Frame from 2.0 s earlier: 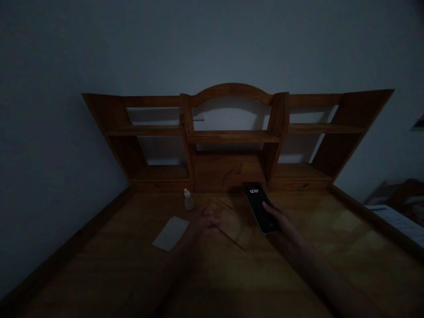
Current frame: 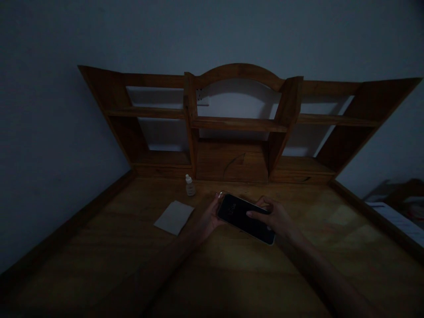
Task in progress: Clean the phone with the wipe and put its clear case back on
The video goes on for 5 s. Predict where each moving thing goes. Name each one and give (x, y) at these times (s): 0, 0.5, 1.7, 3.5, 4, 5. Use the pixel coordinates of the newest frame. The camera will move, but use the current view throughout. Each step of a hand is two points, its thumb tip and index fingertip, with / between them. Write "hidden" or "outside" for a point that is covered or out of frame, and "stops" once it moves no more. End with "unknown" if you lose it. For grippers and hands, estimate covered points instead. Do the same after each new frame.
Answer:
left hand: (221, 194)/(228, 196) (223, 198)/(233, 201) (232, 211)/(231, 201) (239, 226)/(246, 222) (246, 237)/(251, 227) (239, 228)/(244, 219)
right hand: (248, 212)/(257, 211) (247, 212)/(255, 211) (260, 205)/(258, 210) (248, 205)/(247, 211) (250, 202)/(249, 210) (246, 207)/(241, 209)

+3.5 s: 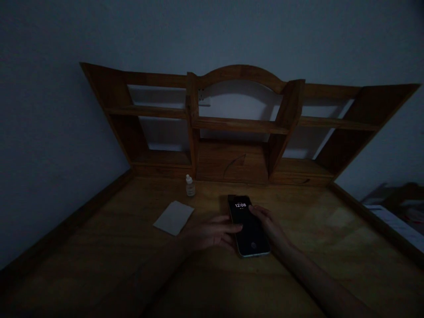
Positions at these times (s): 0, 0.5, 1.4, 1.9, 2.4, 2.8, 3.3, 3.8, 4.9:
black smartphone: (247, 226) (248, 223) (241, 214) (241, 215) (243, 215) (246, 218) (241, 218) (245, 223) (243, 236)
clear phone case: (247, 227) (248, 223) (241, 216) (241, 216) (243, 216) (246, 219) (241, 219) (245, 224) (243, 236)
left hand: (240, 227)/(246, 223) (247, 238)/(252, 228) (240, 229)/(245, 221) (241, 230)/(244, 220) (245, 233)/(244, 217) (243, 221)/(247, 222) (233, 206)/(243, 219) (232, 205)/(235, 223) (236, 210)/(232, 239)
right hand: (249, 206)/(248, 212) (251, 203)/(249, 211) (247, 208)/(241, 210) (247, 209)/(244, 212) (247, 209)/(243, 207) (244, 213)/(242, 207) (246, 209)/(242, 212) (246, 210)/(240, 211) (241, 222)/(235, 222)

